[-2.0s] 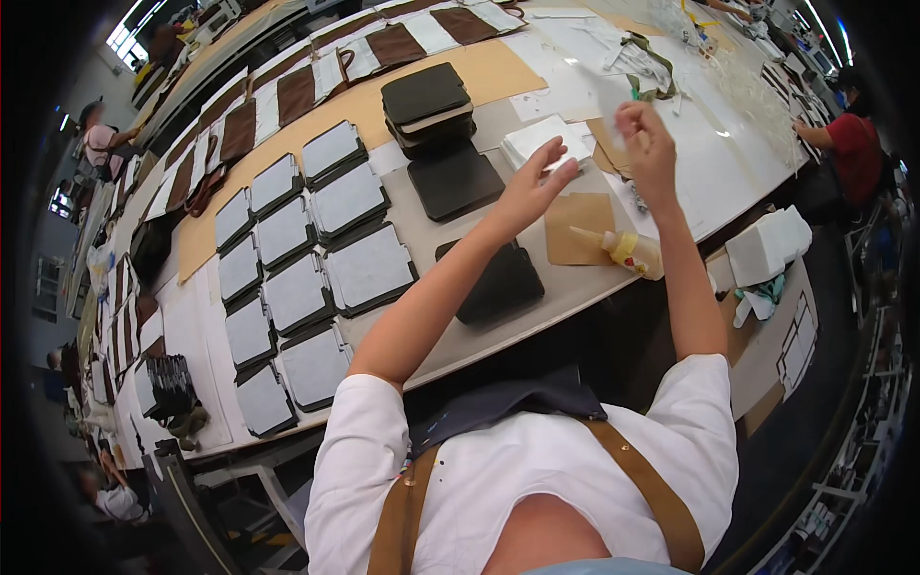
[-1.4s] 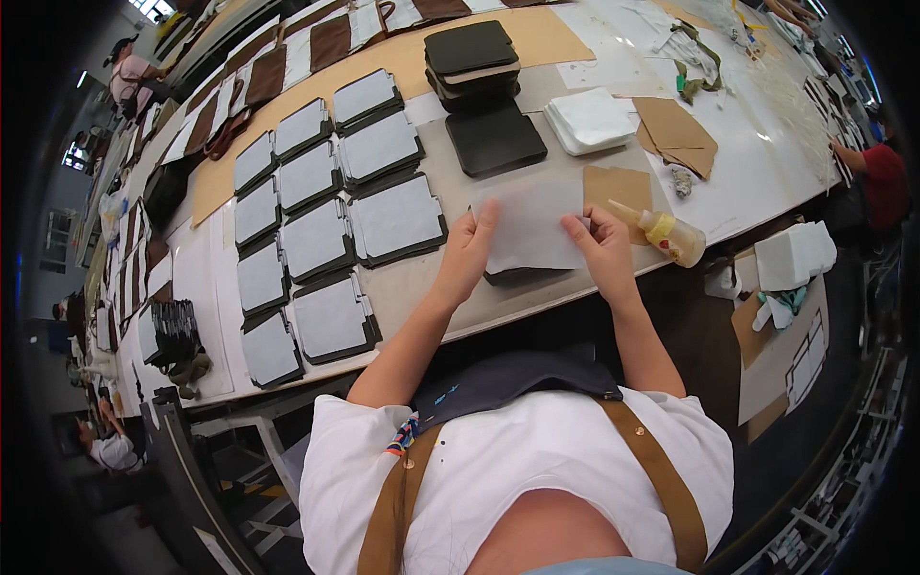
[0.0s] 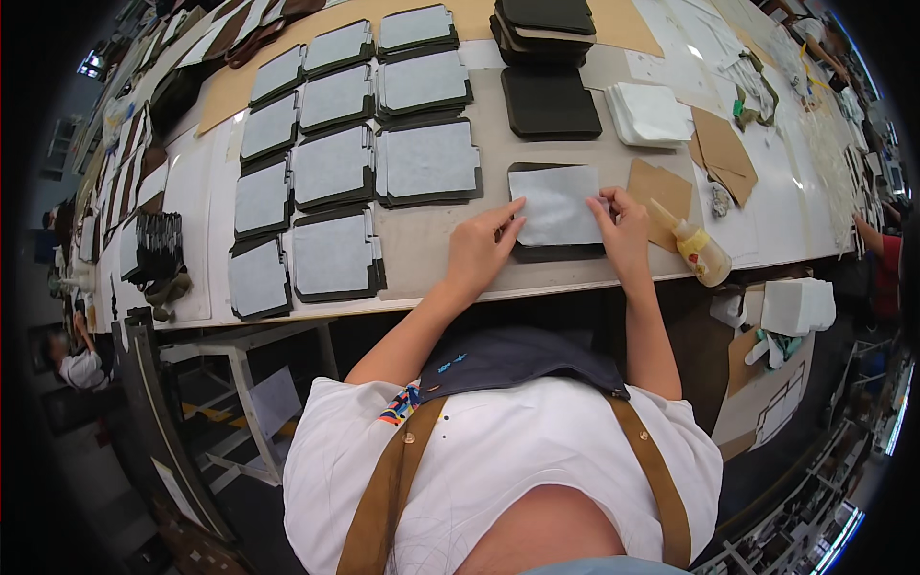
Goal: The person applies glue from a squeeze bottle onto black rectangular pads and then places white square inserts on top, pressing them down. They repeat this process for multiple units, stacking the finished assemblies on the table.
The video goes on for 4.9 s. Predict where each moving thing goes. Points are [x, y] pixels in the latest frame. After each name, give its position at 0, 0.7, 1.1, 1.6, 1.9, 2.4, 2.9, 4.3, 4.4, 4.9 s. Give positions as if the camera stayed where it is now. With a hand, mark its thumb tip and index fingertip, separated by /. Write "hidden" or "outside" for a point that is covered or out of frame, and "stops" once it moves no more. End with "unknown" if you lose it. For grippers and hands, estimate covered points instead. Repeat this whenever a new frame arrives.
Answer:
white insert sheet: [555, 206] [570, 196] [655, 187] [615, 202] [570, 209] [557, 205] stops
left hand: [521, 223]/[521, 201] [513, 209]/[520, 191] [531, 211]/[534, 187] [578, 202]/[569, 172] [535, 216]/[532, 174] [529, 220]/[526, 193] [528, 219]/[521, 194] [526, 223]/[519, 198] [526, 222]/[520, 196] [512, 215]/[512, 179]
right hand: [590, 200]/[598, 200] [609, 185]/[614, 185] [682, 186]/[684, 186] [652, 202]/[652, 196] [604, 213]/[612, 210] [594, 204]/[600, 204] [592, 202]/[599, 202] [589, 209]/[591, 197] [588, 209]/[591, 198] [597, 211]/[611, 182]

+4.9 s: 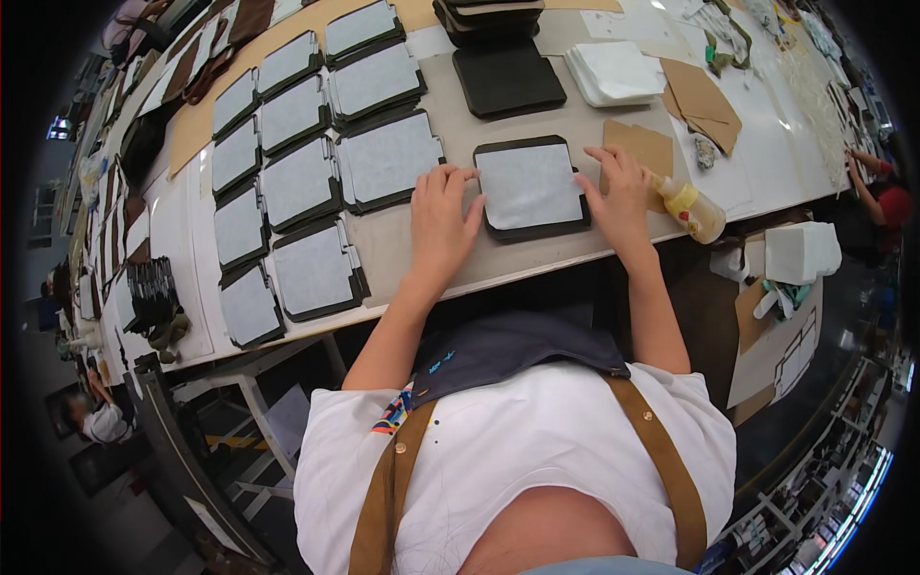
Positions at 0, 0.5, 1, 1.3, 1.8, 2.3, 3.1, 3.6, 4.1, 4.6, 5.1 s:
white insert sheet: [528, 185] [529, 186] [526, 186] [523, 185] [524, 184] [470, 150] [372, 78] stops
black rectangular pad: [530, 187] [530, 187] [527, 188] [524, 186] [524, 184] [469, 147] [374, 79] stops
glue squeeze bottle: [691, 210] [691, 210] [691, 210] [691, 210] [691, 210] [691, 210] [691, 212] [704, 195] [643, 174] [639, 173] [613, 176]
left hand: [486, 200]/[479, 163] [499, 223]/[485, 170] [487, 264]/[484, 214] [460, 255]/[457, 224] [475, 244]/[480, 224] [435, 139]/[433, 145] [381, 115]/[382, 105] [473, 224]/[465, 221] [470, 236]/[462, 232] stops
right hand: [574, 181]/[584, 149] [554, 229]/[579, 160] [559, 251]/[567, 209] [544, 237]/[547, 220] [547, 225]/[549, 220] [575, 230]/[578, 221] [703, 211]/[717, 201] [711, 208]/[728, 184] [640, 183]/[677, 157] [635, 185]/[675, 156] [607, 188]/[651, 154]

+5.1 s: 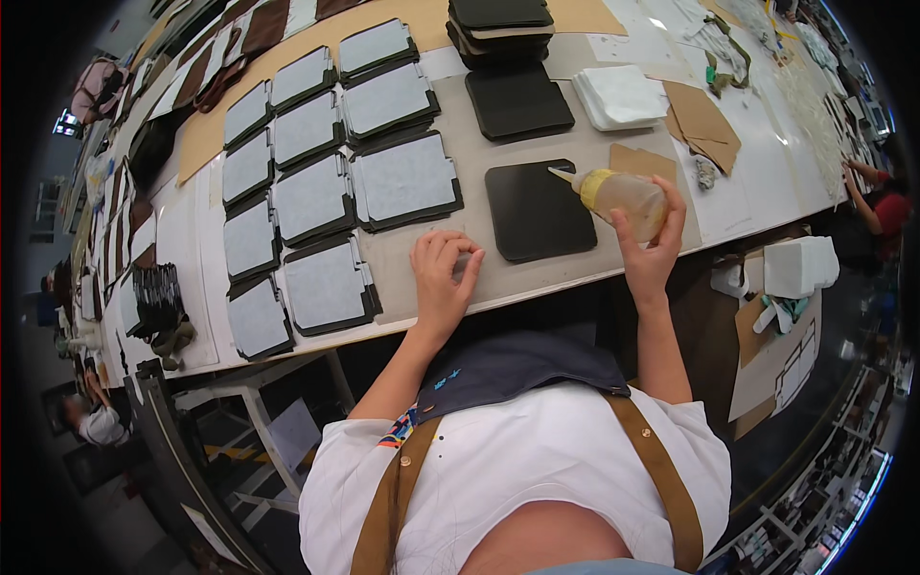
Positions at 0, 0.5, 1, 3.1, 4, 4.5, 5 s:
glue squeeze bottle: [621, 200] [573, 200] [569, 156] [647, 148] [662, 176] [659, 181] [670, 212]
right hand: [614, 210]/[656, 178] [566, 216]/[605, 173] [578, 175]/[595, 113] [654, 149]/[669, 114] [660, 183]/[681, 138] [659, 189]/[678, 142] [678, 217]/[694, 177]

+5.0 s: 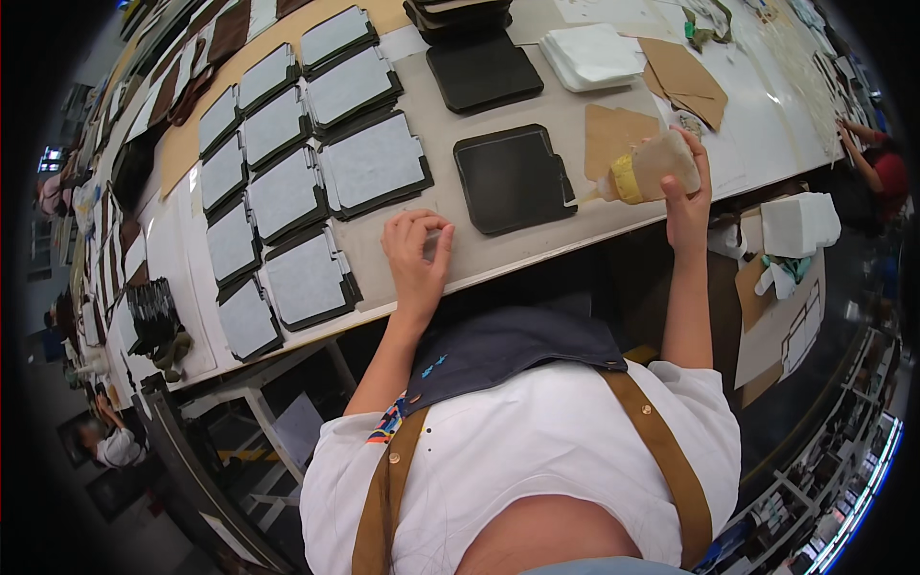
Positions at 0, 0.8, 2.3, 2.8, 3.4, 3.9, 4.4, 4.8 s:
glue squeeze bottle: [653, 170] [642, 246] [679, 181] stops
white insert sheet: hidden hidden [593, 50] [577, 51] [636, 16] [700, 18] [515, 134] [524, 184]
left hand: [452, 230]/[444, 228] [449, 229]/[441, 227] [446, 230]/[438, 230] [447, 231]/[438, 229] [533, 166]/[540, 160] [608, 100]/[598, 74] [499, 123]/[517, 119] [489, 182]/[483, 156]
right hand: [662, 175]/[677, 132] [635, 260]/[688, 237] [609, 95]/[618, 78] [592, 58]/[596, 59] [658, 15]/[660, 21] [711, 25]/[709, 28] [577, 163]/[603, 132] [570, 169]/[570, 163]

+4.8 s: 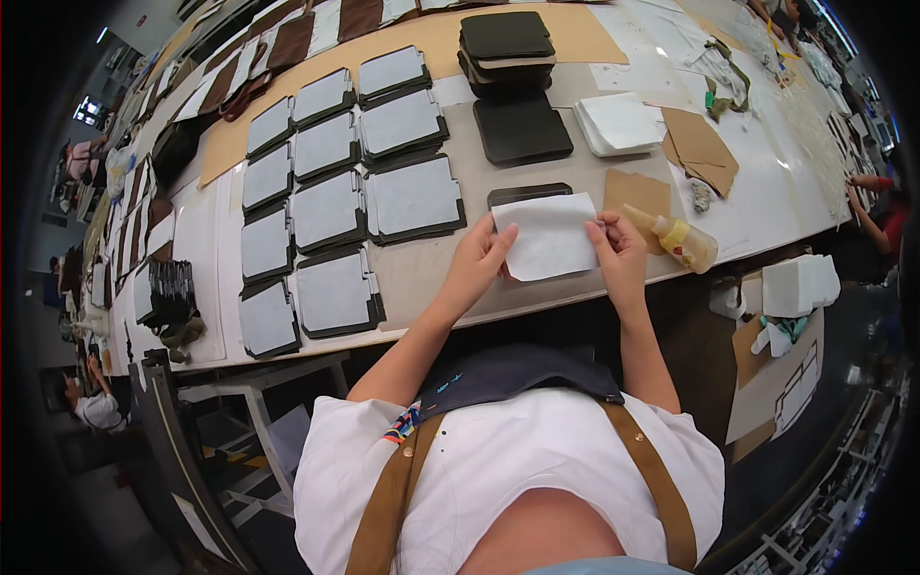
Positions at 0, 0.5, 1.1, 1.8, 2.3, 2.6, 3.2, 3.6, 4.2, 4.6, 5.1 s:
white insert sheet: [546, 236] [547, 238] [537, 225] [536, 227] stops
left hand: [515, 230]/[512, 207] [516, 250]/[518, 225] [510, 238]/[503, 216] [510, 238]/[502, 215] [508, 238]/[501, 217] [509, 240]/[501, 217] [504, 247]/[494, 209] [525, 268]/[511, 211] [519, 305]/[524, 245] [488, 274]/[487, 237] [471, 266]/[480, 249]
right hand: [588, 226]/[588, 221] [587, 230]/[588, 234] [573, 210]/[577, 210] [572, 214]/[573, 202] [570, 218]/[567, 207] [568, 217]/[567, 206] [570, 218]/[571, 192] [545, 266]/[561, 204] [536, 308]/[542, 248] [573, 273]/[574, 254] [542, 275]/[547, 256]

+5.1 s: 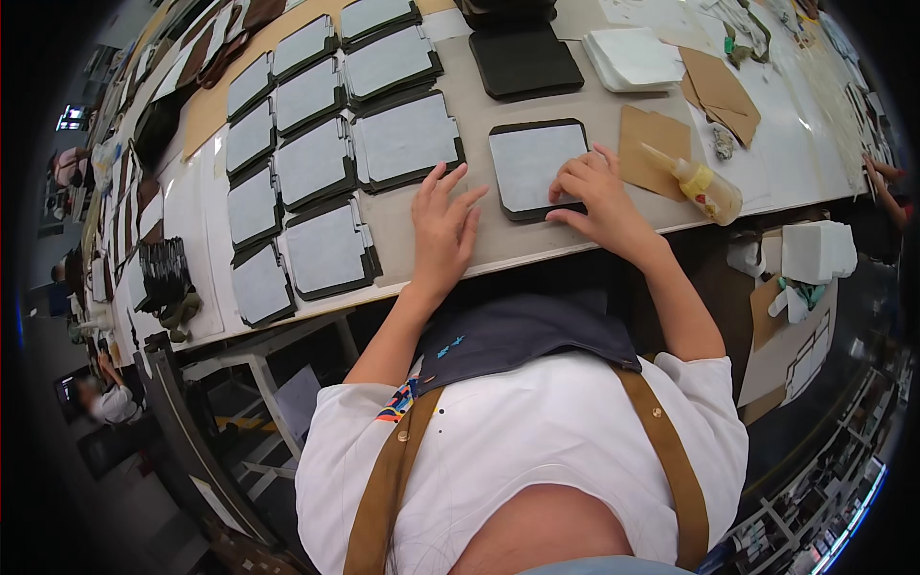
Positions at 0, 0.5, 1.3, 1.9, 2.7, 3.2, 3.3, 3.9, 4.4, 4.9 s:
glue squeeze bottle: [709, 193] [709, 193] [709, 193] [709, 193] [707, 190] [727, 193] [722, 179] [661, 158] [662, 160] [636, 161]
black rectangular pad: [540, 170] [542, 168] [535, 182] [528, 203] [409, 138] stops
white insert sheet: [539, 167] [539, 166] [533, 183] [526, 206] [405, 135] stops
left hand: [474, 210]/[483, 191] [474, 208]/[483, 191] [482, 191]/[477, 179] [477, 184]/[480, 191] [395, 155]/[386, 135] [516, 224]/[510, 181] stops
right hand: [553, 220]/[559, 199] [525, 218]/[531, 204] [532, 236]/[536, 232] [518, 262]/[522, 259] [728, 187]/[749, 182] [738, 200]/[749, 183] [735, 193]/[750, 174] [664, 169]/[700, 139] [660, 170]/[697, 141] [632, 173]/[671, 138]

